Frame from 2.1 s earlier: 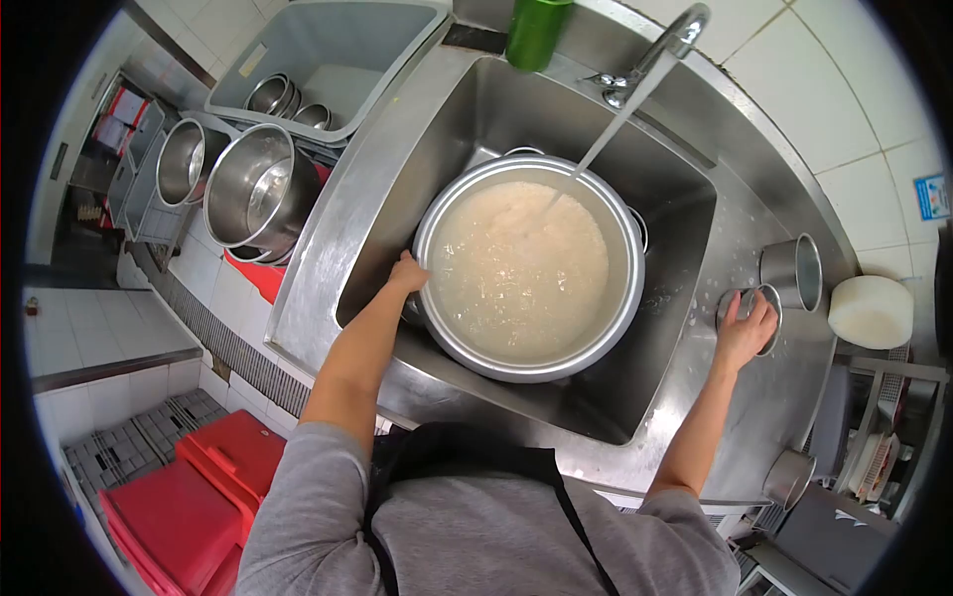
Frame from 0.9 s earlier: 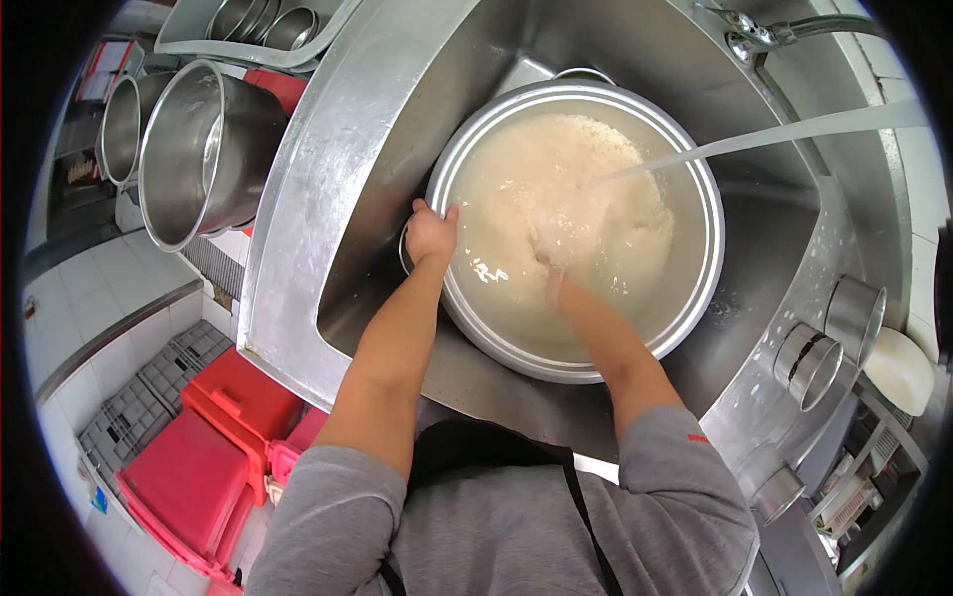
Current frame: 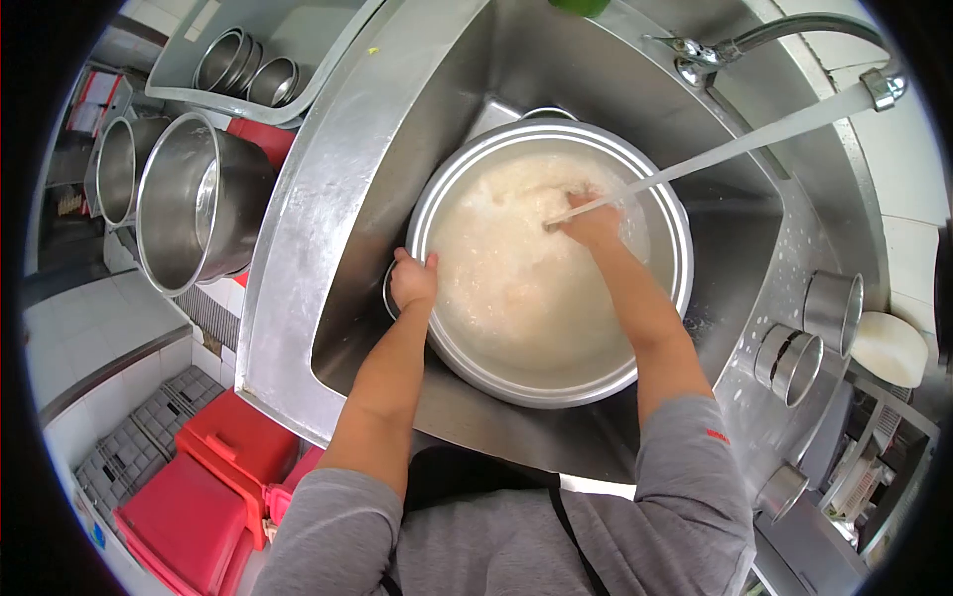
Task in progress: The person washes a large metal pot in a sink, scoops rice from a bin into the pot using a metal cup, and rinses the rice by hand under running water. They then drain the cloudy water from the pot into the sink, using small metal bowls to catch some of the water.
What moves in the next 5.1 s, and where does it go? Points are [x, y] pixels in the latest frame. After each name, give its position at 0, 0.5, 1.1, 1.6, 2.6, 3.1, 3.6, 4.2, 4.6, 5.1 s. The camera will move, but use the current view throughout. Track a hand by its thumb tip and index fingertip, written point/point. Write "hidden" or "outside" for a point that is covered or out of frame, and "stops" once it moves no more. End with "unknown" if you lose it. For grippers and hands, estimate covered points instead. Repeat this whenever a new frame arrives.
left hand: [435, 255]/[406, 258] [434, 256]/[405, 259] [435, 254]/[406, 258] [432, 261]/[405, 259] [433, 257]/[406, 258] [433, 258]/[405, 255] [432, 260]/[406, 256] [434, 258]/[405, 245] [444, 268]/[446, 242] [446, 268]/[444, 256]
right hand: [564, 228]/[573, 196] [521, 326]/[525, 321] [551, 246]/[555, 237] [530, 170]/[529, 177] [504, 307]/[505, 276] [560, 227]/[566, 193] [519, 301]/[546, 286] [582, 240]/[596, 237] [560, 160]/[558, 158] [510, 243]/[514, 239]

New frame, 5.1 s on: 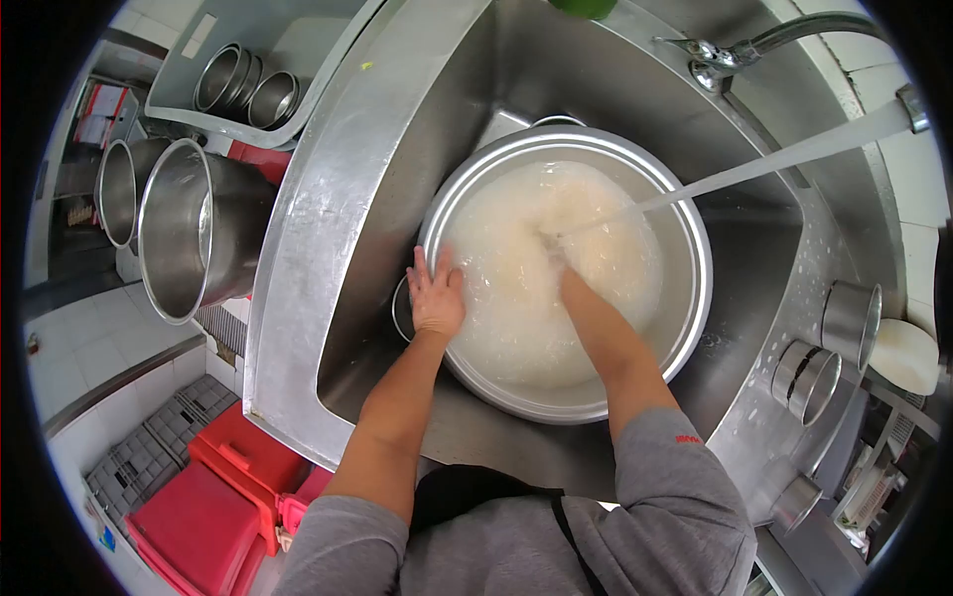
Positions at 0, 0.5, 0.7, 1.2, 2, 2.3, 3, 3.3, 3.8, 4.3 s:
left hand: [456, 287]/[454, 274] [452, 286]/[456, 265] [451, 288]/[456, 265] [452, 285]/[455, 264] [431, 262]/[419, 270] [428, 260]/[417, 274] [421, 259]/[422, 271] [423, 253]/[426, 261] [424, 259]/[429, 261] [422, 258]/[422, 254]
right hand: [522, 257]/[527, 253] [507, 304]/[513, 292] [520, 261]/[525, 250] [611, 248]/[629, 223] [624, 87]/[627, 84] [650, 13]/[664, 18] [702, 241]/[705, 254] [709, 247]/[716, 265] [709, 245]/[719, 266] [707, 244]/[720, 272]

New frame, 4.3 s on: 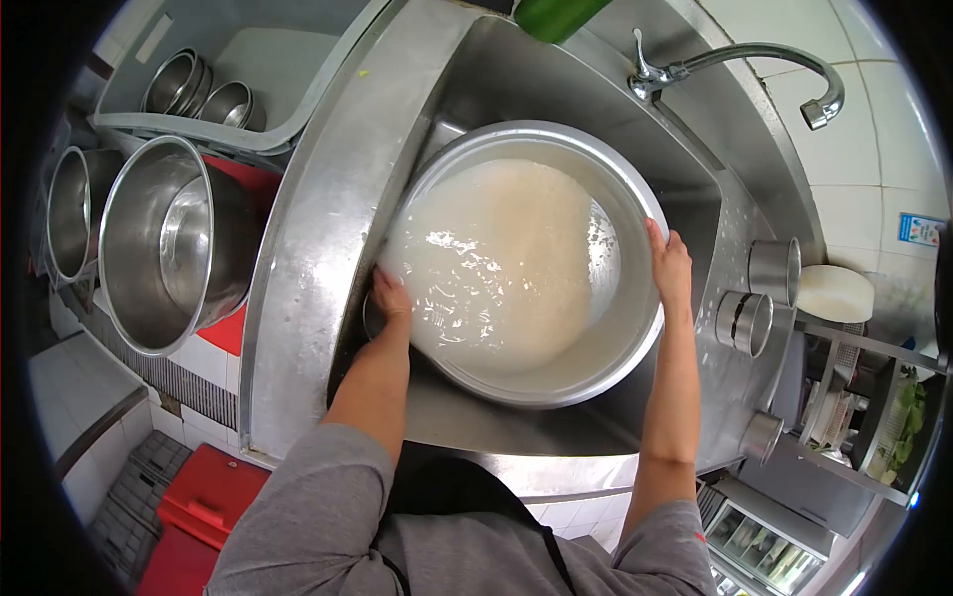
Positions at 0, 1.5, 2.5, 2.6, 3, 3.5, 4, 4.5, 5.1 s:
right hand: [652, 220]/[661, 243] [645, 217]/[663, 239] [645, 234]/[665, 227] [637, 237]/[656, 228] [638, 117]/[669, 93] [512, 204]/[513, 198] [445, 306]/[431, 279] [530, 240]/[540, 212] [533, 310]/[520, 317]

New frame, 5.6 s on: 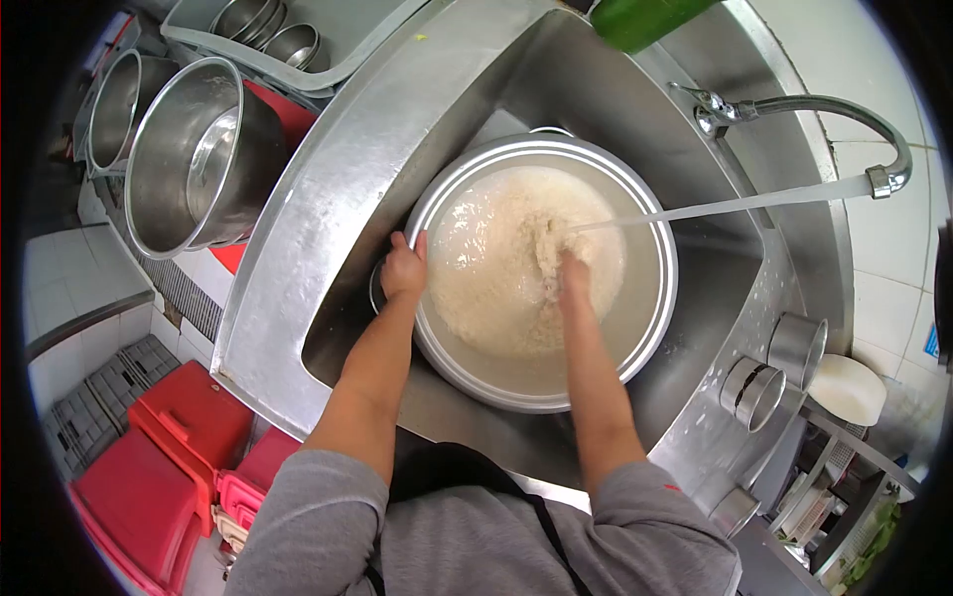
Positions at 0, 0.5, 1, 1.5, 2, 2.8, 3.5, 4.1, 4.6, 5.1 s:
right hand: [568, 246]/[560, 253] [472, 203]/[490, 184] [487, 265]/[478, 232] [555, 263]/[568, 251] [520, 172]/[523, 173] [501, 260]/[489, 242] [564, 298]/[587, 307] [572, 206]/[579, 211] [486, 292]/[482, 278] [516, 302]/[515, 287]

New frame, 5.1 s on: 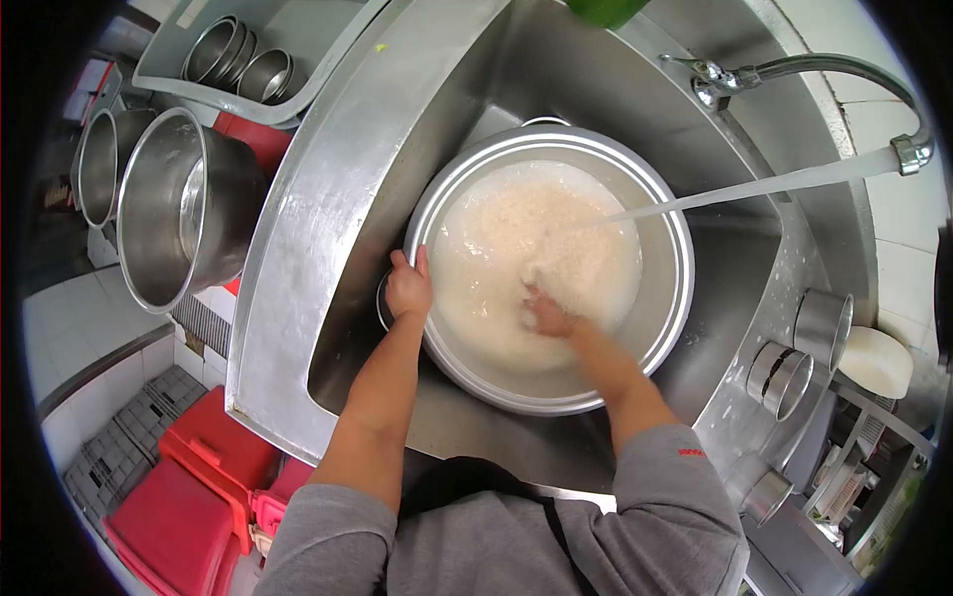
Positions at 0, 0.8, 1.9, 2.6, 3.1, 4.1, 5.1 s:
right hand: [529, 303]/[527, 287] [494, 271]/[502, 257] [501, 273]/[511, 259] [544, 292]/[550, 277] [524, 235]/[533, 216] [483, 271]/[471, 255] [534, 307]/[541, 313]

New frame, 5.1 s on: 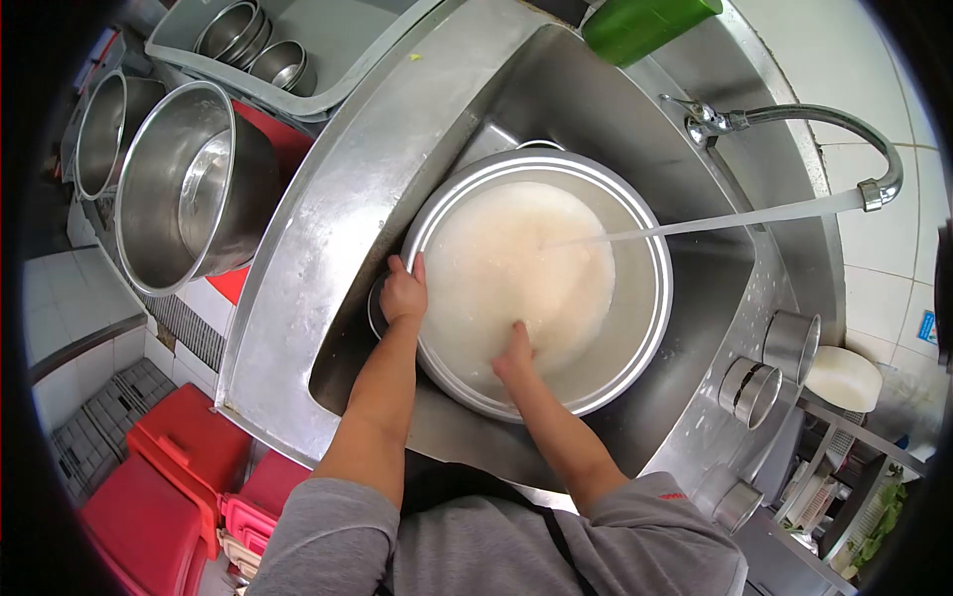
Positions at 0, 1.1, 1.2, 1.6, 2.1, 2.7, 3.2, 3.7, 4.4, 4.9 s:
large metal rice pot: [536, 283] [536, 283] [536, 283] [536, 283] [533, 283] [569, 322] [643, 523] [652, 560] [672, 550] [675, 549]
left hand: [420, 255]/[399, 267] [452, 255]/[433, 238] [522, 255]/[519, 232] [604, 302]/[604, 282] [415, 261]/[399, 270] [429, 309]/[406, 293] outside/[568, 546] [661, 532]/[650, 523] [693, 483]/[691, 474] [661, 447]/[666, 448]
right hand: [519, 320]/[524, 326] [608, 212]/[599, 208] [638, 201]/[627, 196] [585, 349]/[573, 318] [653, 274]/[668, 275] [712, 344]/[710, 344] [761, 555]/[758, 551] outside outside/[752, 587] outside/[764, 595]

